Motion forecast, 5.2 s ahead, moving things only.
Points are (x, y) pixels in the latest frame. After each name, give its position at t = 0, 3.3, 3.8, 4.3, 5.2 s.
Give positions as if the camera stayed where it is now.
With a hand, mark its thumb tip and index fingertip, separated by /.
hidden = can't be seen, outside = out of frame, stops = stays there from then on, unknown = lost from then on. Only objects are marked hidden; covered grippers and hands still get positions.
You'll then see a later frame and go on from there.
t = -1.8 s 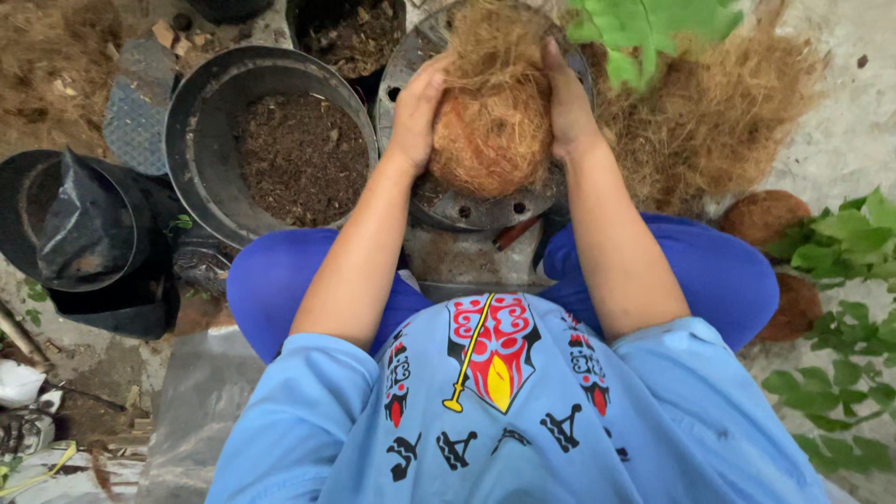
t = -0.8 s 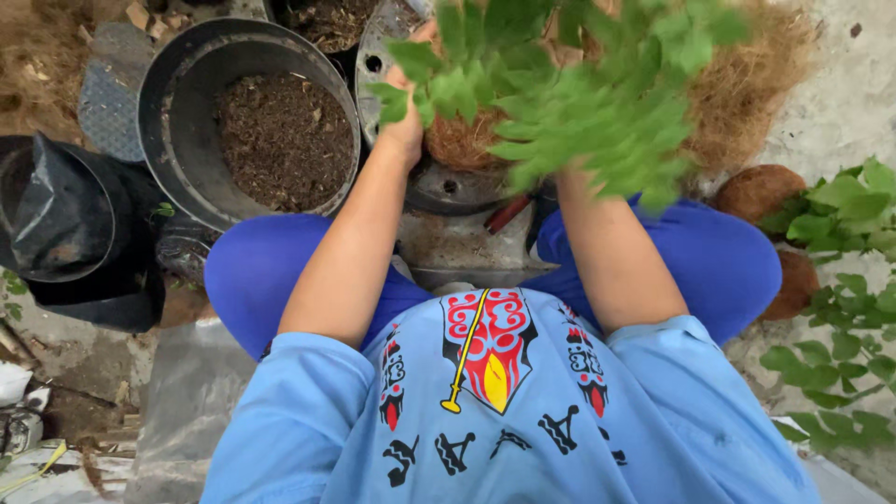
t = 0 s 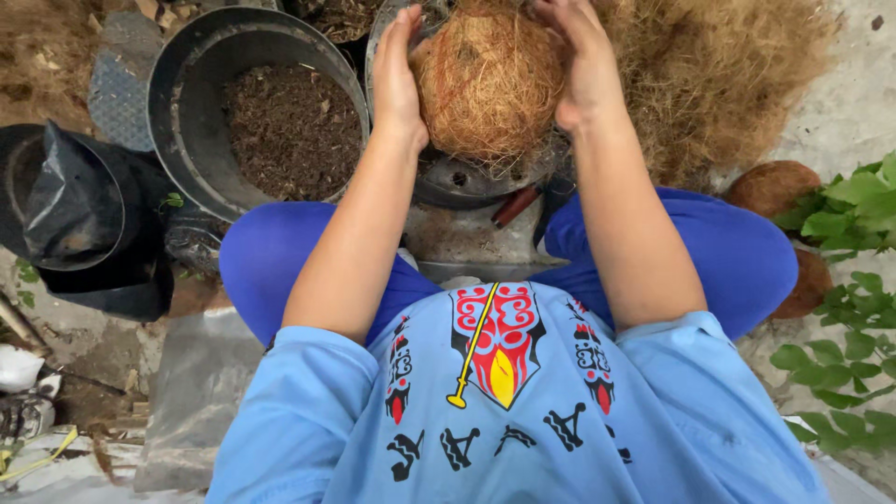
fern with coconut-fiber root ball: (487, 84) (480, 50) (486, 65) (470, 87) (487, 79)
left hand: (401, 22)/(420, 7) (454, 1)/outside (476, 55)/outside (372, 89)/(358, 46) (465, 42)/outside
right hand: (557, 8)/outside (532, 69)/(530, 75) outside (525, 48)/(524, 7) (482, 100)/(525, 0)

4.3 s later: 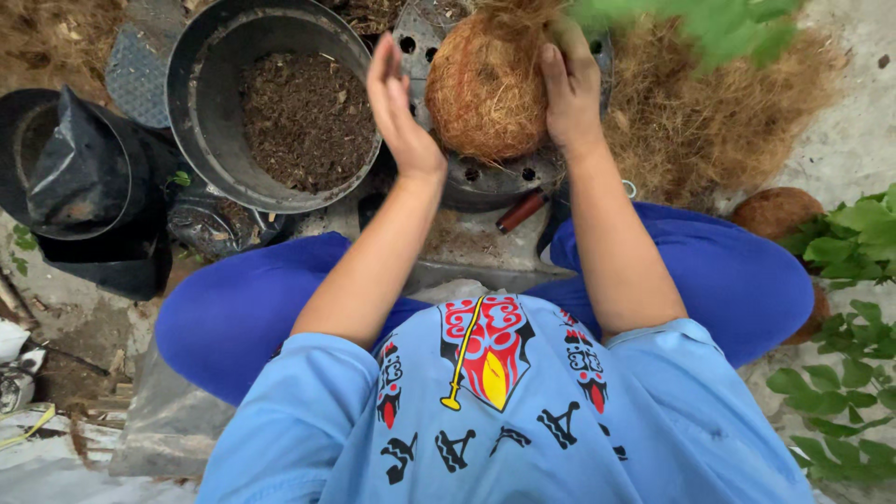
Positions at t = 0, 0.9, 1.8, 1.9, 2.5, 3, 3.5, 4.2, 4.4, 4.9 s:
fern with coconut-fiber root ball: (487, 88) (505, 81) (514, 66) (515, 67) (507, 73) (500, 66) (494, 73) (457, 83) stops
left hand: (392, 81)/(381, 39) (486, 42)/outside (522, 91)/outside (529, 100)/(470, 1) (527, 85)/(460, 13) (527, 70)/(428, 17) (480, 47)/(458, 3) (461, 26)/outside (444, 41)/(443, 10) (439, 41)/(421, 6)
right hand: (545, 53)/(546, 15) (498, 102)/(547, 8) (496, 60)/outside (496, 60)/(530, 1) (508, 29)/outside (599, 4)/outside (552, 14)/outside (504, 53)/(489, 11) (537, 18)/outside (517, 11)/(493, 6)

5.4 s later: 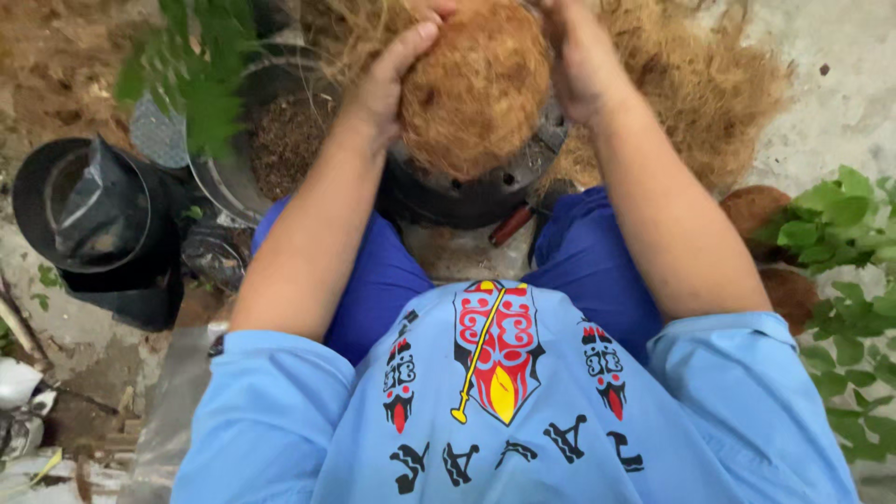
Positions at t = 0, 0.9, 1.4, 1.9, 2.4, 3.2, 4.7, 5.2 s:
fern with coconut-fiber root ball: (473, 87) (424, 29) (399, 34) (467, 103) (490, 109) (479, 94) (484, 79) (470, 73)
left hand: (427, 41)/(442, 23) outside outside (430, 48)/(453, 36) (455, 33)/(458, 11) (441, 42)/(460, 32) (423, 36)/(453, 29) (397, 32)/(409, 23)
right hand: outside (515, 51)/(477, 73) (480, 145)/(482, 156) (571, 42)/(580, 62) (465, 135)/(463, 133) (564, 44)/(557, 63) (445, 163)/(449, 162) (482, 87)/(483, 96)

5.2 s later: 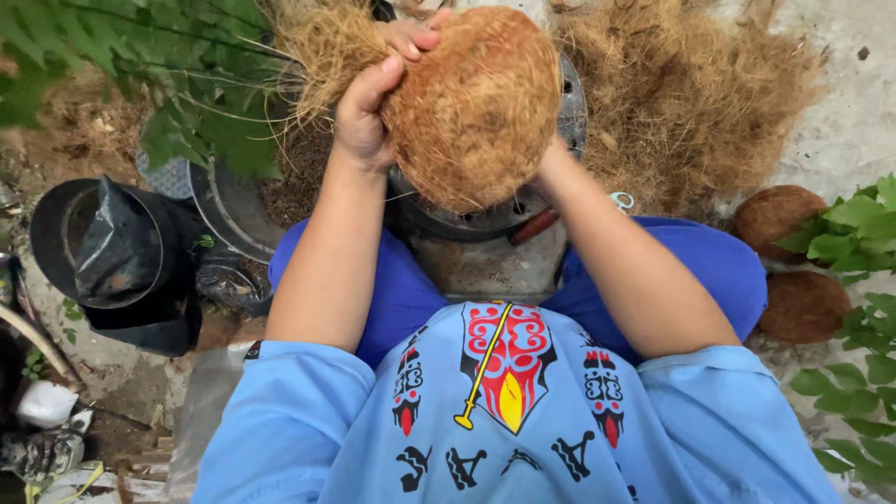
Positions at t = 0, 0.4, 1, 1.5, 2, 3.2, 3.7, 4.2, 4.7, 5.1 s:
fern with coconut-fiber root ball: (473, 106) (478, 105) (479, 125) (480, 88) (488, 125) (486, 92) (474, 100) (486, 132) (471, 131) (472, 92)
left hand: (394, 70)/(407, 59) (452, 77)/(449, 56) (491, 99)/(486, 54) (433, 43)/(432, 31) (446, 83)/(466, 68) (461, 73)/(452, 53) (411, 51)/(436, 36) (477, 90)/(464, 68) (468, 94)/(462, 60) (412, 40)/(448, 32)
right hand: (488, 101)/(489, 109) (539, 65)/(533, 74) (530, 57)/(537, 71) (466, 167)/(472, 190) (546, 74)/(529, 83) (466, 138)/(472, 144) (518, 111)/(505, 110) (527, 77)/(534, 86) (507, 119)/(501, 107) (458, 181)/(459, 195)

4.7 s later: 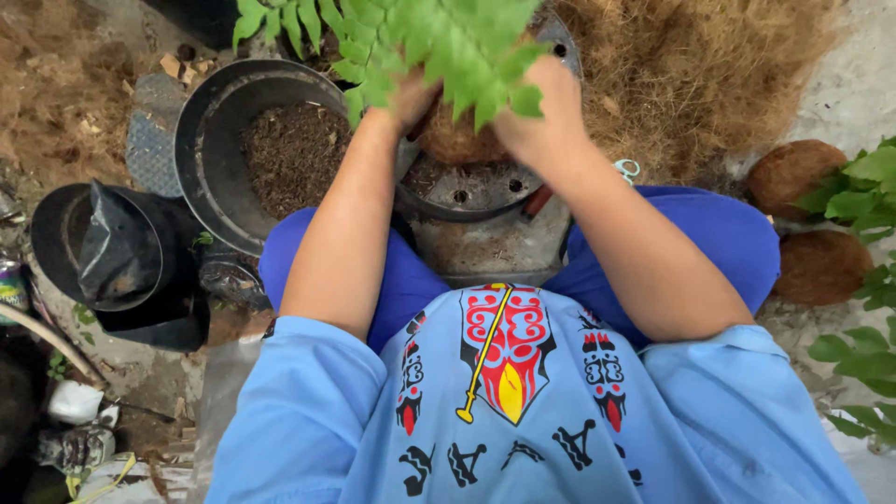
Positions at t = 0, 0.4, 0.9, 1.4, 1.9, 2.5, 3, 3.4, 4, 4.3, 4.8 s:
fern with coconut-fiber root ball: (465, 105) (460, 64) (481, 120) (460, 65) (468, 102) (471, 119) (460, 66) (467, 94) (468, 110) (457, 109) (465, 73)
left hand: (458, 65)/(450, 28) (391, 13)/outside (456, 102)/(446, 55) (396, 30)/(410, 4) (440, 82)/(440, 23) (442, 94)/(440, 67) (397, 19)/(422, 7) (421, 68)/(422, 14) (468, 95)/(424, 23) (465, 66)/(447, 30) (415, 33)/(411, 4)
right hand: (498, 92)/(492, 79) (453, 160)/(456, 174) (533, 27)/(532, 39) (433, 157)/(440, 175) (530, 27)/(531, 50) (502, 41)/(502, 53) (446, 161)/(452, 186) (543, 42)/(538, 62) (518, 34)/(520, 29) (483, 81)/(487, 92) (466, 153)/(471, 171)

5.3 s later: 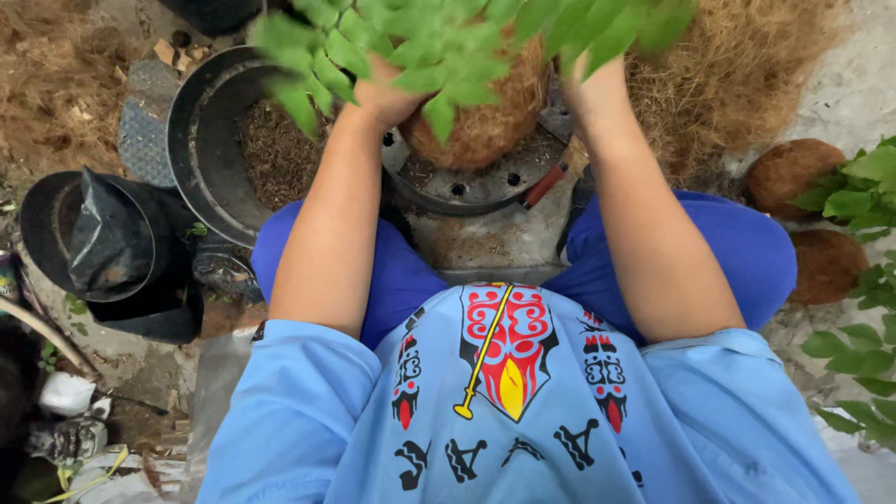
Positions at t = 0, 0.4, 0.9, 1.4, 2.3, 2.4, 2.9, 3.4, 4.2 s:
fern with coconut-fiber root ball: (473, 98) (479, 110) (467, 98) (480, 76) (487, 65) (489, 71) (472, 98) (467, 100) (472, 90)
left hand: (456, 68)/(439, 27) (480, 116)/(437, 43) (466, 71)/(447, 24) (407, 43)/(423, 11) (407, 23)/(443, 9) (402, 29)/(447, 13) (471, 60)/(410, 11) (482, 75)/(447, 13) (440, 57)/(420, 8)
right hand: (559, 24)/(550, 38) (523, 51)/(534, 33) (489, 91)/(494, 96) (484, 95)/(474, 86) (437, 144)/(433, 165) (463, 107)/(454, 121) (539, 31)/(537, 50) (516, 33)/(521, 33) (542, 49)/(533, 65)

